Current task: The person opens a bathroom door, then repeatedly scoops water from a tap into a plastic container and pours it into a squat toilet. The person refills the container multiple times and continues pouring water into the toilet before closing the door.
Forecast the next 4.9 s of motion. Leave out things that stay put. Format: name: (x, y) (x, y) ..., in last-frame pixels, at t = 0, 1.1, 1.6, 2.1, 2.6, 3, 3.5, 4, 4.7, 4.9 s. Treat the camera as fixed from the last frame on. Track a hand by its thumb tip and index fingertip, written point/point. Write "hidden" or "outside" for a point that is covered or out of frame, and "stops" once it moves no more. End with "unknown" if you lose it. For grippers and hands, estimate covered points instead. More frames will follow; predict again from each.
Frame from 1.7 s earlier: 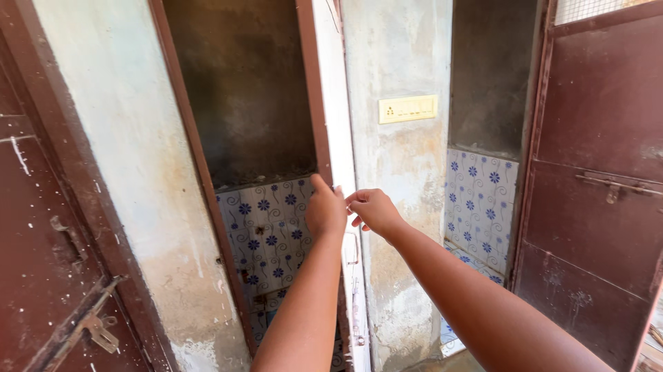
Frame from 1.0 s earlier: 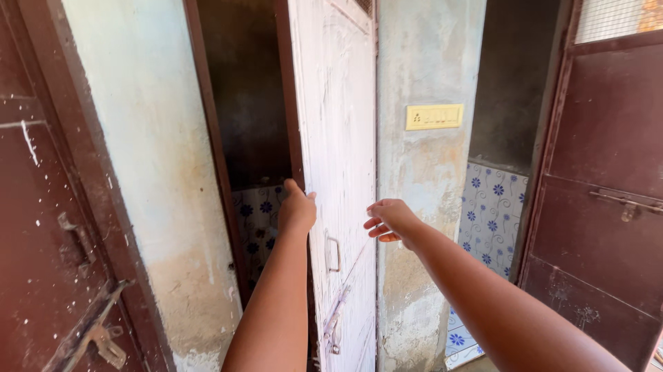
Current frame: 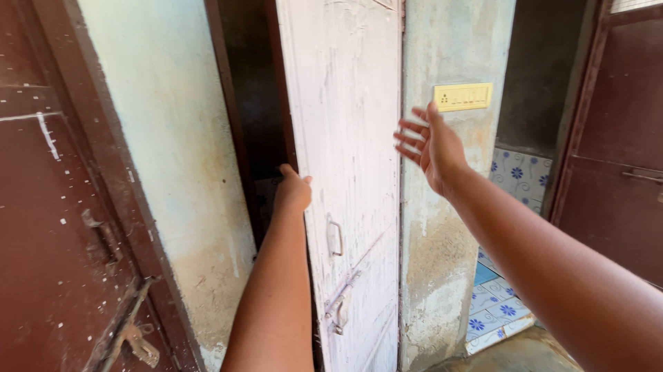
white and brown metal door: (350, 170) (347, 172) (348, 166) (350, 166) (358, 170) (369, 171) (400, 175) (440, 186) (480, 191) (489, 185)
left hand: (305, 178)/(281, 166) (303, 180)/(280, 169) (305, 180)/(285, 172) (309, 182)/(290, 175) (327, 184)/(306, 175) (349, 185)/(328, 178) (412, 191)/(393, 187) (481, 189)/(460, 183) (571, 236)/(531, 188) (581, 233)/(549, 186)
right hand: (433, 109)/(416, 114) (412, 197)/(416, 212) (410, 184)/(416, 191) (398, 188)/(405, 195) (412, 196)/(416, 203) (462, 202)/(460, 209) (504, 222)/(494, 229) (618, 257)/(593, 268) outside/(658, 284) outside/(652, 274)

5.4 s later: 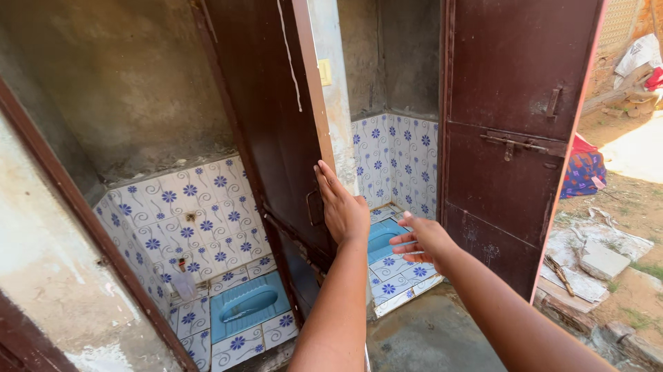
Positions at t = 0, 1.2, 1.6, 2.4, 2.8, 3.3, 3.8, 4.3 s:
white and brown metal door: (290, 165) (289, 192) (299, 218) stops
left hand: (351, 195)/(317, 162) (346, 229)/(308, 215) (340, 328)/(322, 319) outside outside outside unknown
right hand: (406, 215)/(400, 226) (526, 204)/(512, 217) (562, 258)/(527, 261) outside outside outside outside outside

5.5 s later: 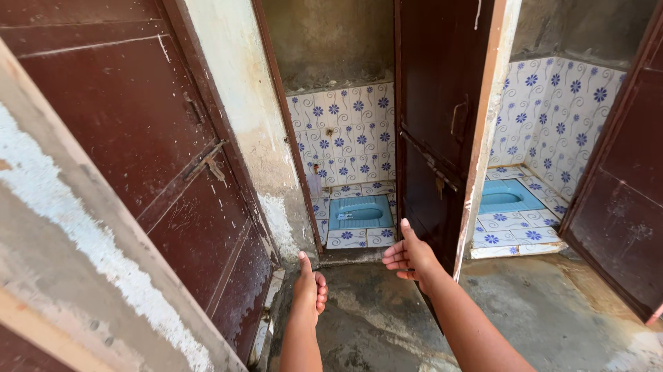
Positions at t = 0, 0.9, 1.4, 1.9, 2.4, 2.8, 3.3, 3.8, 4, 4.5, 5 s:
left hand: (300, 254)/(318, 285) (297, 192)/(307, 218) (299, 190)/(306, 215) (310, 187)/(318, 213) (348, 190)/(354, 219) (423, 208)/(430, 243) (509, 223)/(517, 264) (530, 209)/(538, 242) (538, 195)/(545, 227) (546, 187)/(531, 191) (558, 241)/(534, 234)
right hand: (405, 223)/(388, 255) (366, 171)/(353, 201) (362, 176)/(349, 205) (371, 178)/(359, 204) (411, 190)/(392, 214) (494, 213)/(467, 235) (617, 241)/(574, 262) (629, 227)/(591, 248) (633, 207)/(597, 227) (603, 186)/(583, 204) (641, 222)/(622, 236)

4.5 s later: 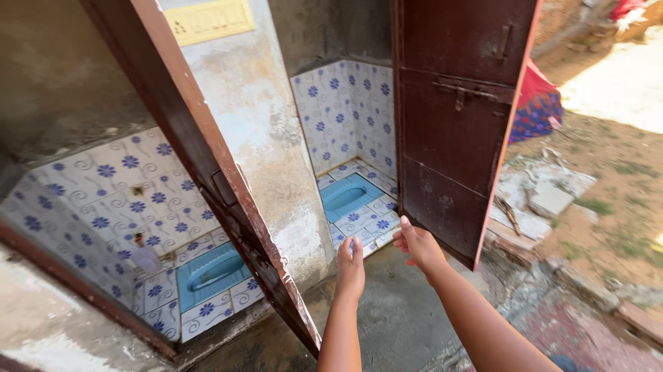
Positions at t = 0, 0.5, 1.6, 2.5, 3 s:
left hand: (356, 238)/(347, 237) (387, 297)/(366, 288) outside outside outside
right hand: (404, 219)/(396, 238) (444, 256)/(436, 266) outside outside outside

